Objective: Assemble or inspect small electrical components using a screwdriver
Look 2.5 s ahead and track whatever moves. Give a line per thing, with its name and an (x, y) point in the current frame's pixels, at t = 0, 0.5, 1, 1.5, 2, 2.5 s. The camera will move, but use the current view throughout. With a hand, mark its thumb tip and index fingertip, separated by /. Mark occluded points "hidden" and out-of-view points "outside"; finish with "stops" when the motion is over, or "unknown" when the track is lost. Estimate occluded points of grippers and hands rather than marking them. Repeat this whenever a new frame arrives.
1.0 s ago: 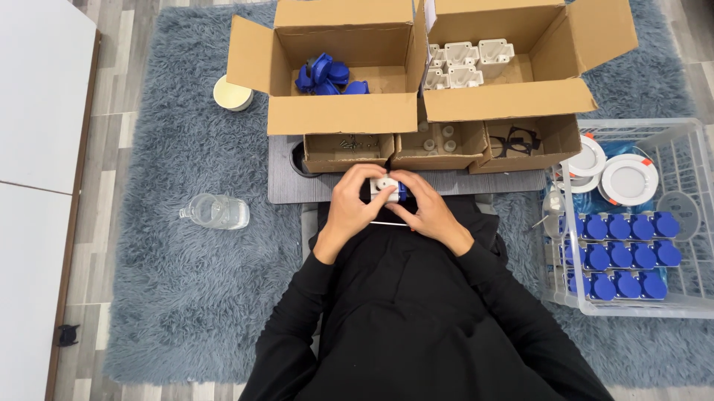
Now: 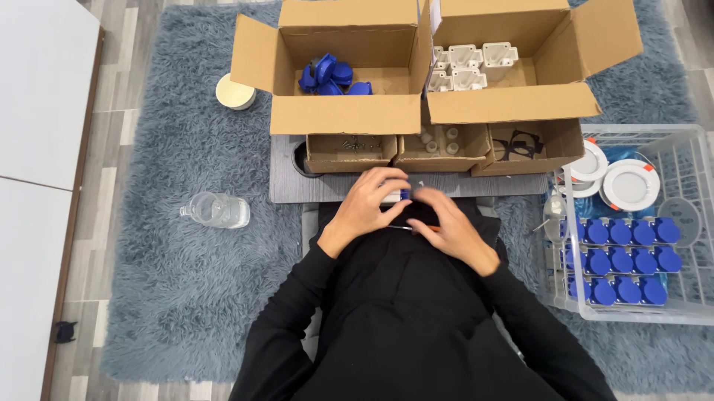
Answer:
orange-handled screwdriver: (419, 228) (421, 227) (468, 213) (481, 200) (474, 202) (470, 208)
right hand: (411, 223)/(415, 194) (432, 235)/(429, 222) (494, 214)/(495, 204) (522, 198)/(524, 192) (513, 201)/(516, 194) (508, 199)/(496, 199)

